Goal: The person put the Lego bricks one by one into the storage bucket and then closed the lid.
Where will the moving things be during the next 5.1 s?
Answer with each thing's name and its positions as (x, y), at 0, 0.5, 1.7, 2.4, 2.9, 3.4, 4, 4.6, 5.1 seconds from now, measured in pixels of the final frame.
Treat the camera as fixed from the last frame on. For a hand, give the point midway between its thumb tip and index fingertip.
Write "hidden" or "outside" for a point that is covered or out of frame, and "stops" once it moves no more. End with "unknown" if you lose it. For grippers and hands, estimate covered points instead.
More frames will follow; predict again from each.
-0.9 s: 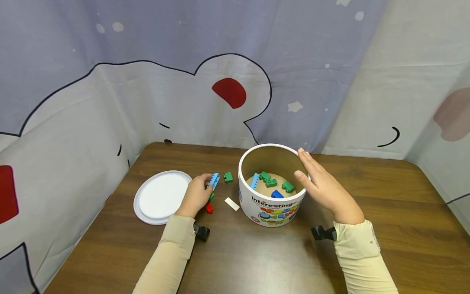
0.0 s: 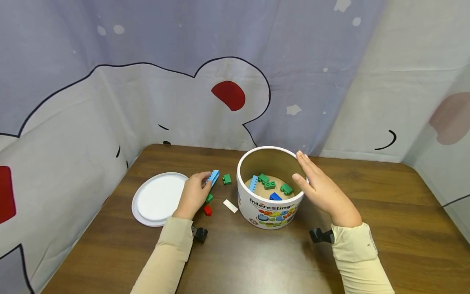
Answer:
long light blue brick: (213, 177) (221, 171) (250, 160) (265, 191) stops
left hand: (210, 177) (215, 171) (243, 162) (247, 159) (221, 158) (214, 180) (208, 205) (206, 210) (209, 210)

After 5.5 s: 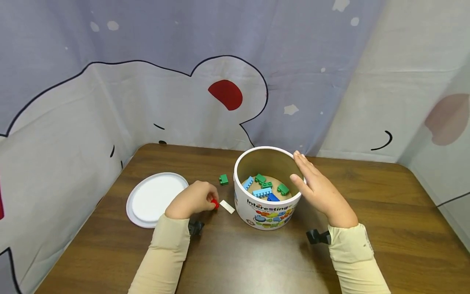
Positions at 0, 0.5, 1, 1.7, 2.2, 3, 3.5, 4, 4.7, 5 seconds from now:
small red brick: (215, 203) (220, 183) (228, 168) (256, 167) (277, 177) stops
green brick: (204, 197) (204, 197) (204, 197) (204, 197) (204, 197) (204, 197) (204, 197) (206, 194) (208, 188) (212, 185)
left hand: (213, 204) (218, 184) (225, 168) (250, 168) (242, 156) (208, 171) (208, 192) (208, 196) (209, 190) (213, 185)

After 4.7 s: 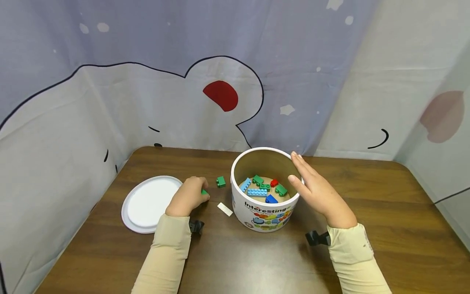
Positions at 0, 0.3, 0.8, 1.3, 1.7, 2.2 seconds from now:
green brick: (204, 193) (208, 189) (217, 179) (224, 172) (240, 171) (263, 171)
left hand: (206, 192) (210, 187) (218, 179) (224, 173) (239, 171) (260, 171)

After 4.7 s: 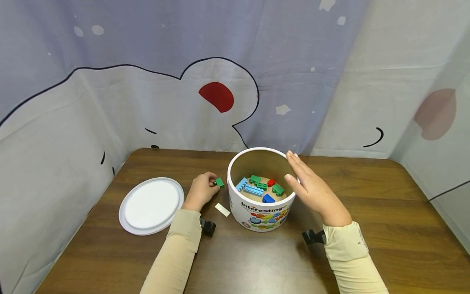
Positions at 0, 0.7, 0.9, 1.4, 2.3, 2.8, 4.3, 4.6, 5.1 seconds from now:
green square brick: (219, 182) (219, 170) (219, 164) (233, 160) (243, 193) stops
left hand: (215, 181) (216, 170) (216, 164) (230, 162) (250, 171) (221, 165) (218, 208) (216, 206) (217, 197)

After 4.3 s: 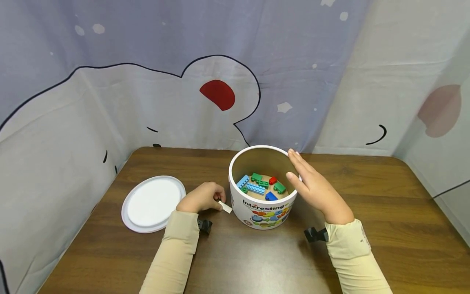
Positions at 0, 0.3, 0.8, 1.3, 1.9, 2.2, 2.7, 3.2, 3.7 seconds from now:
flat white brick: (225, 207) (224, 205) (224, 201) (221, 188) (215, 159) (228, 158) (250, 171) hidden hidden
left hand: (220, 206) (218, 204) (218, 196) (216, 183) (207, 158) (219, 157) (244, 167) (243, 171) (233, 165)

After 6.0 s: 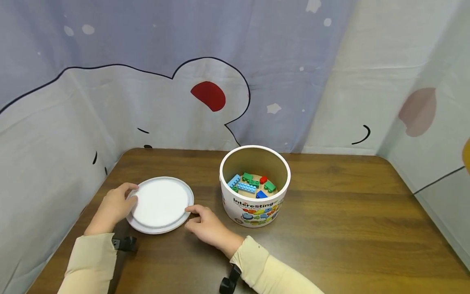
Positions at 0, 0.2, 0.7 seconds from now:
round white bucket lid: (159, 205) (167, 198) (170, 195)
left hand: (135, 190) (139, 187) (144, 170)
right hand: (184, 218) (189, 222) (194, 212)

